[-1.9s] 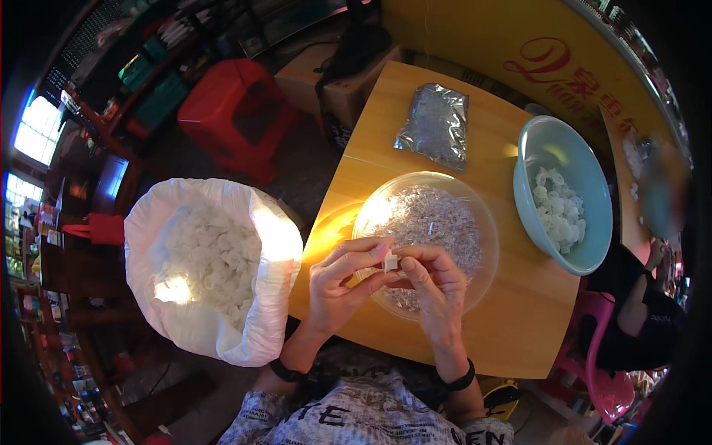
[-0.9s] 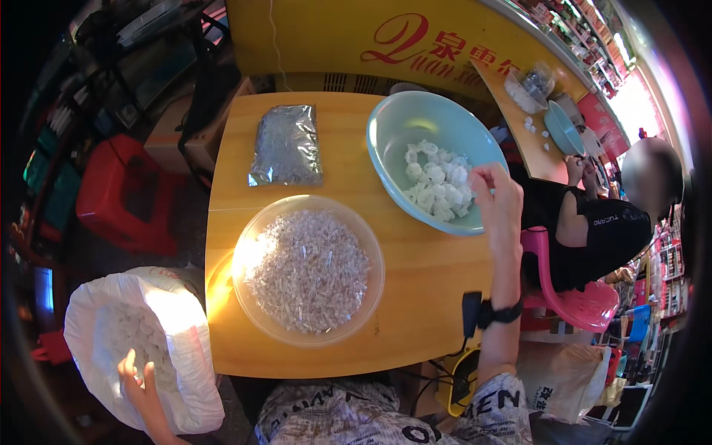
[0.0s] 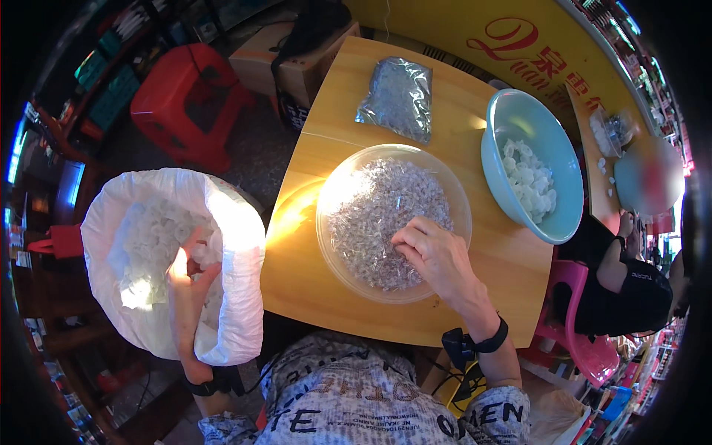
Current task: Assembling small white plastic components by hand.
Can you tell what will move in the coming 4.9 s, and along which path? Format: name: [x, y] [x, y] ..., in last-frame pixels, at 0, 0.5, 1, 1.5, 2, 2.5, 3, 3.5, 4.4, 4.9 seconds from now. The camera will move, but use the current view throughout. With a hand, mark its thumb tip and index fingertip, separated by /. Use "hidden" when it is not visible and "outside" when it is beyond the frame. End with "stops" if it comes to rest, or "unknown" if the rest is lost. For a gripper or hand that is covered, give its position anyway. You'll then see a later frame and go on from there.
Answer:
small white plastic cap: [200, 255] [167, 272] [207, 266] [259, 258] [321, 248] [325, 227] [312, 220] [313, 222] [306, 216] [307, 219]
tiny clear component with wire leads: hidden hidden [381, 274] [367, 260] [356, 245] [349, 229] [328, 225] [330, 222] [321, 217] [322, 219]
left hand: [220, 271]/[200, 233] [184, 273]/[176, 255] [362, 294]/[371, 278] [358, 265]/[359, 253] [346, 247]/[345, 241] [330, 234]/[339, 207] [297, 222]/[319, 203] [309, 229]/[308, 205] [308, 227]/[300, 202] [309, 236]/[302, 210]
right hand: [403, 249]/[402, 243] [406, 243]/[408, 237] [396, 259]/[399, 255] [378, 254]/[379, 249] [369, 250]/[367, 240] [368, 243]/[367, 233] [340, 236]/[337, 224] [345, 231]/[342, 221] [331, 227]/[330, 221] [333, 225]/[332, 220]

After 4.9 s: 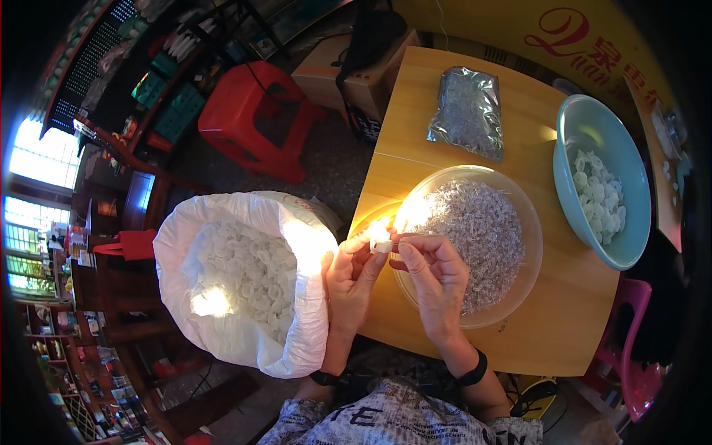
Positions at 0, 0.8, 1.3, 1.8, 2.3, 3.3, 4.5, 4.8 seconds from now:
small white plastic cap: [380, 243] [400, 259] [425, 274] [449, 267] hidden hidden hidden hidden
tiny clear component with wire leads: [395, 244] [411, 258] hidden hidden hidden hidden hidden hidden
tiny clear component with wire leads: hidden hidden hidden hidden hidden hidden [431, 275] [423, 263]
left hand: [382, 258]/[375, 233] [400, 276]/[392, 242] [424, 290]/[421, 261] [431, 302]/[417, 257] [271, 299]/[253, 269] [287, 269]/[282, 256] [420, 272]/[422, 269] [408, 261]/[412, 259]
right hand: [406, 250]/[405, 245] [421, 258]/[415, 250] [443, 272]/[438, 263] [481, 265]/[477, 256] [626, 212]/[630, 207] [474, 242]/[474, 239] [440, 277]/[439, 254] [434, 269]/[432, 259]

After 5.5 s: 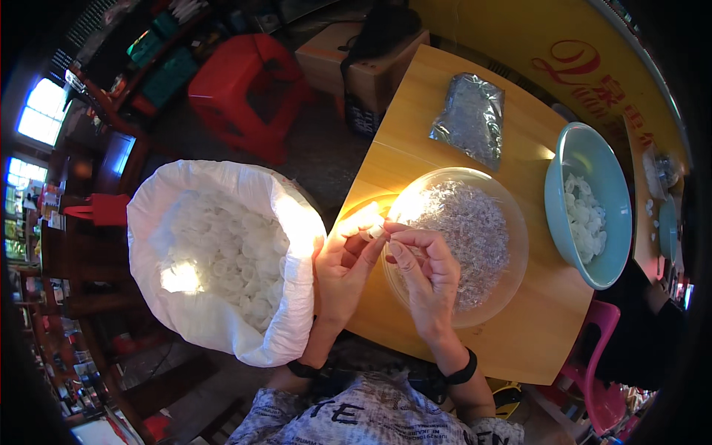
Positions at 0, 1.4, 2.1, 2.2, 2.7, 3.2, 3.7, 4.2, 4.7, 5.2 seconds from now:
small white plastic cap: [374, 231] [374, 226] [376, 227] [375, 227] [375, 227] [371, 231] [370, 231] [363, 229] [369, 234] [385, 248]
left hand: [378, 241]/[372, 218] [375, 244]/[371, 218] [377, 248]/[376, 226] [377, 248]/[376, 225] [377, 248]/[374, 220] [373, 248]/[367, 218] [373, 248]/[370, 219] [368, 245]/[363, 213] [370, 253]/[363, 223] [383, 265]/[378, 226]

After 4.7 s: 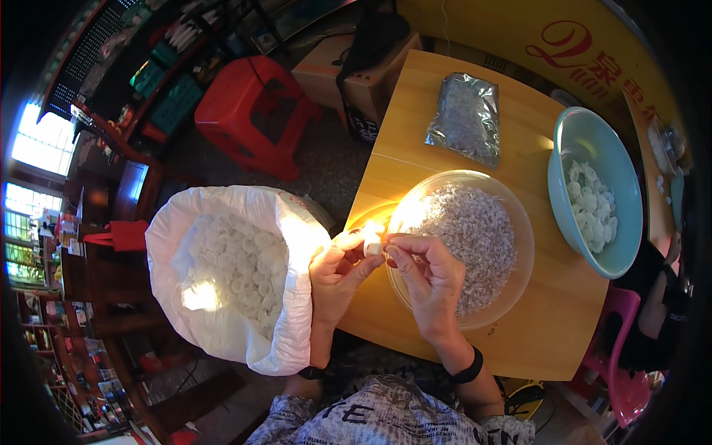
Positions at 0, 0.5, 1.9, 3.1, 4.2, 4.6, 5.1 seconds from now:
small white plastic cap: [373, 245] [388, 257] [429, 280] hidden hidden hidden hidden
small white plastic cap: hidden hidden hidden [267, 267] [427, 279] [427, 271] [425, 279]
tiny clear component with wire leads: hidden hidden hidden hidden [462, 253] [459, 262] [454, 276]
left hand: [376, 262]/[367, 234] [388, 273]/[381, 236] [427, 315]/[410, 265] [270, 281]/[267, 262] [442, 282]/[444, 277] [447, 275]/[450, 270] [447, 279]/[447, 280]
right hand: [394, 253]/[397, 244] [409, 260]/[407, 250] [462, 279]/[457, 270] [456, 264]/[452, 256] [472, 258]/[467, 247] [468, 264]/[465, 252] [465, 274]/[461, 264]

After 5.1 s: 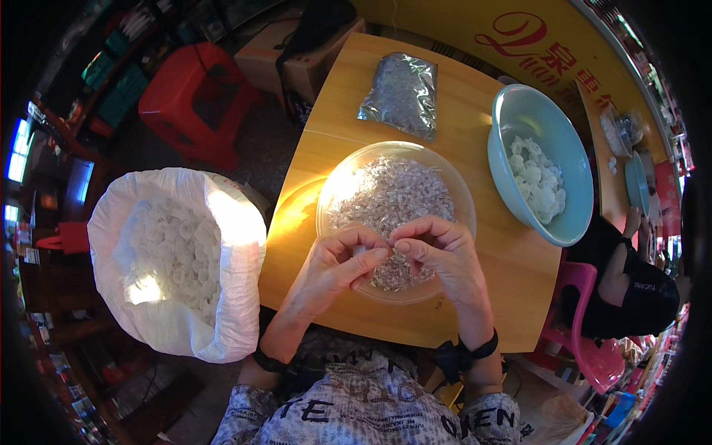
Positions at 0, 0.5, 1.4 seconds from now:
left hand: [383, 250]/[384, 252] [385, 259]/[386, 242] [346, 231]/[361, 223]

